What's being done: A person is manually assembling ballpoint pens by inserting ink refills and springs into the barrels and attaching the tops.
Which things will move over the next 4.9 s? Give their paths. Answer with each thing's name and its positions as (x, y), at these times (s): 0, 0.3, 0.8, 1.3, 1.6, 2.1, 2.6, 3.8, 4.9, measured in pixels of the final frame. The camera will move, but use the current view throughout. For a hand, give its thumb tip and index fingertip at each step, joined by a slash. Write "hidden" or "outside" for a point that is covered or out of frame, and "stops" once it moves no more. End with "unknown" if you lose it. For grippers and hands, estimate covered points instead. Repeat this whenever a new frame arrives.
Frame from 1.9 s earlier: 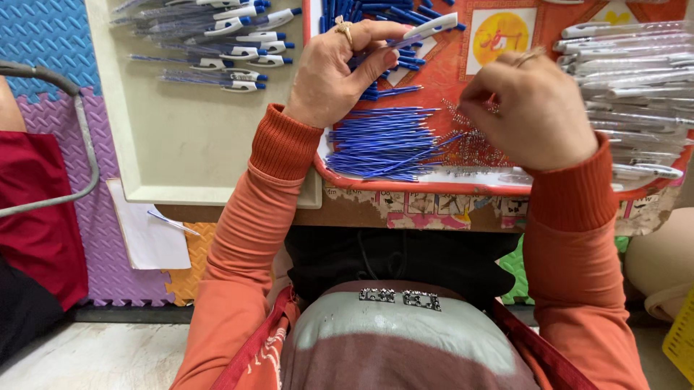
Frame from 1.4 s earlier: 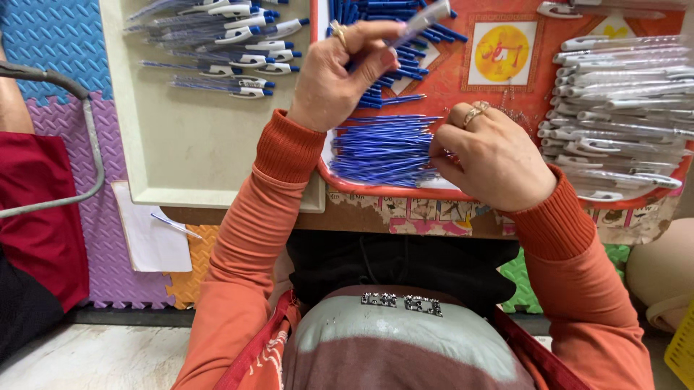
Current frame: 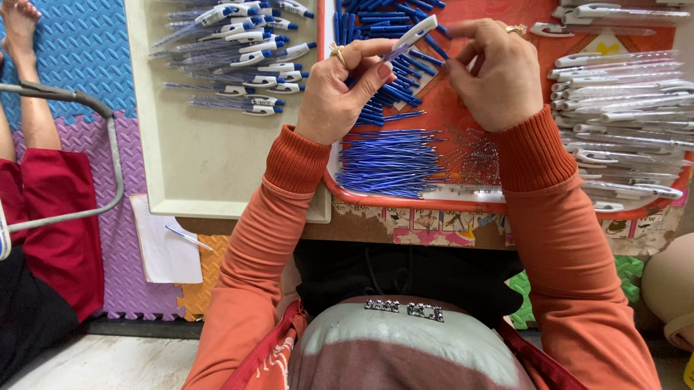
clear pen barrel with white clip: (399, 48) (406, 57) (404, 62) (399, 57) (401, 58) (402, 65) (407, 67) (400, 70) (207, 35)
blue pen plunger: (435, 46) (488, 26) (480, 34) (478, 32) (478, 35) (475, 34) (457, 46) (458, 51) hidden
left hand: (389, 71)/(396, 46) (393, 77)/(400, 52) (394, 79)/(403, 56) (392, 75)/(399, 51) (392, 75)/(400, 51) (394, 79)/(402, 58) (394, 81)/(403, 61) (397, 85)/(404, 65) (206, 40)/(210, 21)
right hand: (456, 64)/(447, 35) (475, 37)/(498, 21) (475, 31)/(487, 24) (496, 24)/(488, 24) (491, 28)/(485, 30) (496, 22)/(508, 23) (467, 33)/(484, 44) (457, 44)/(465, 50) (608, 57)/(614, 63)

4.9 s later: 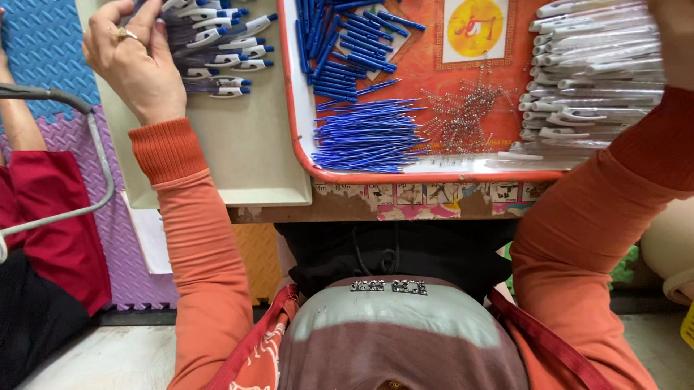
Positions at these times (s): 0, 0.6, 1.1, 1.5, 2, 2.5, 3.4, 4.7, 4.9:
clear pen barrel with white clip: (146, 11) (115, 9) stops
clear pen barrel with white clip: hidden hidden hidden (378, 7) (336, 54) (362, 30) (363, 47) (340, 14) (341, 13)
left hand: (156, 18)/outside (253, 4)/outside (326, 14)/(335, 0) (332, 35)/(346, 0) (330, 27)/(344, 19) (357, 47)/(371, 32) (374, 59)/(372, 36) (346, 29)/outside (347, 28)/outside
right hand: outside/(605, 3) (557, 26)/(563, 5) unknown

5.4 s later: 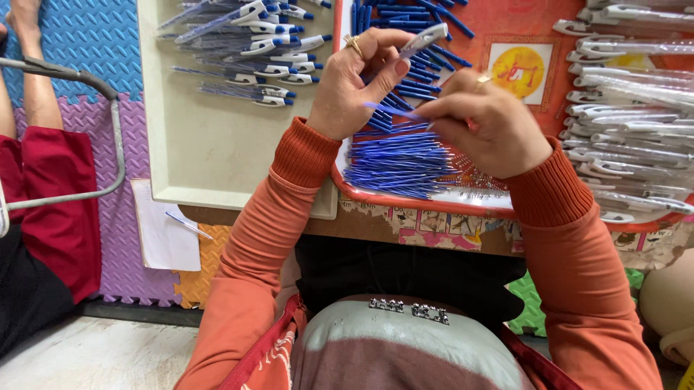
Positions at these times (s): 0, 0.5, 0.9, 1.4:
clear pen barrel with white clip: (408, 51) (418, 72) (420, 71) (424, 78)
blue ink refill: (399, 113) (543, 55) (524, 65) (485, 71)
left hand: (407, 65)/(414, 43) (417, 81)/(428, 61) (417, 81)/(427, 61) (417, 84)/(429, 67)
right hand: (431, 120)/(414, 111) (487, 54)/(502, 53) (502, 53)/(519, 16) (499, 63)/(494, 22)

